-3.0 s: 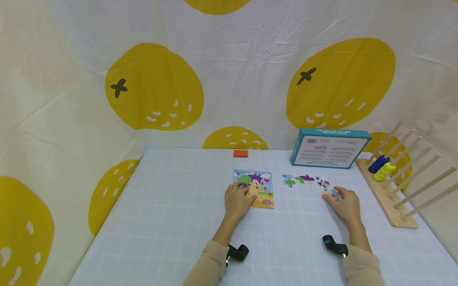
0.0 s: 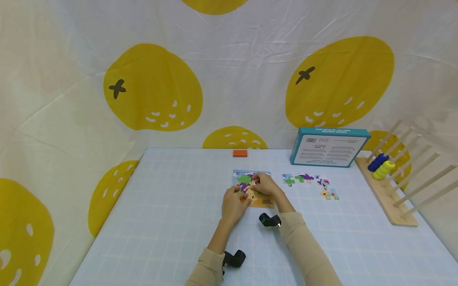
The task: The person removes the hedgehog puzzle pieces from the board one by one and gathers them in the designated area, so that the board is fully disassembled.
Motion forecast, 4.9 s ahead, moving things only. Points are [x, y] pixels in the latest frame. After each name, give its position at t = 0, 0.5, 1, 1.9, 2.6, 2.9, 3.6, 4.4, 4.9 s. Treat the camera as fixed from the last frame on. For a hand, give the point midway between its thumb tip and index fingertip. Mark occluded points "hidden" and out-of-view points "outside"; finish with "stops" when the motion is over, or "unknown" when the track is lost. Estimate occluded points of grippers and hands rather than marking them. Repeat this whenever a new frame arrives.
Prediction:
peach hedgehog body puzzle piece: [252, 187] [252, 186] [253, 186] [270, 176] [310, 188] [314, 190] [311, 189] stops
right hand: [251, 185] [252, 186] [252, 184] [266, 176] [312, 186] [317, 188] [312, 194] stops

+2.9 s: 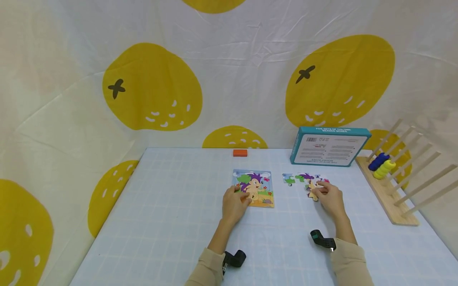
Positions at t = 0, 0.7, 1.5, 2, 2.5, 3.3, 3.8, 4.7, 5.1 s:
right hand: [317, 188] [312, 193] [310, 195] [310, 194] [304, 187] [256, 181] [244, 182] [242, 188] [243, 188]

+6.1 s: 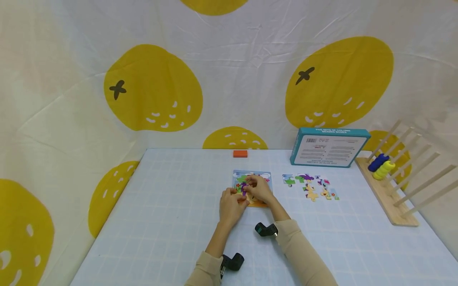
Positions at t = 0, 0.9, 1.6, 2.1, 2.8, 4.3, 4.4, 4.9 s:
purple spikes and grass puzzle piece: [242, 188] [242, 188] [243, 186] [264, 183] [294, 190] stops
right hand: [244, 185] [243, 185] [245, 180] [266, 177] [299, 186] [292, 195] stops

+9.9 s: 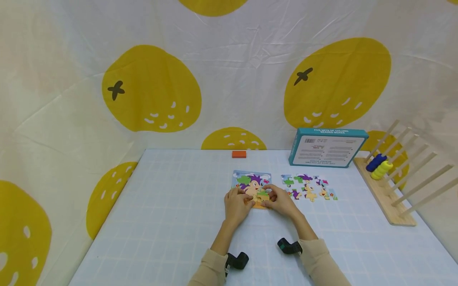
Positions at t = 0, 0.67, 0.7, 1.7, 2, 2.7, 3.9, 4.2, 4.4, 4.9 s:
green and orange corner puzzle piece: [264, 198] [282, 198] [283, 198] [342, 206] [344, 211] [341, 210] [339, 210] stops
right hand: [262, 197] [282, 195] [284, 195] [345, 203] [348, 209] [341, 211] [341, 211] [342, 211] [341, 210] [337, 209]

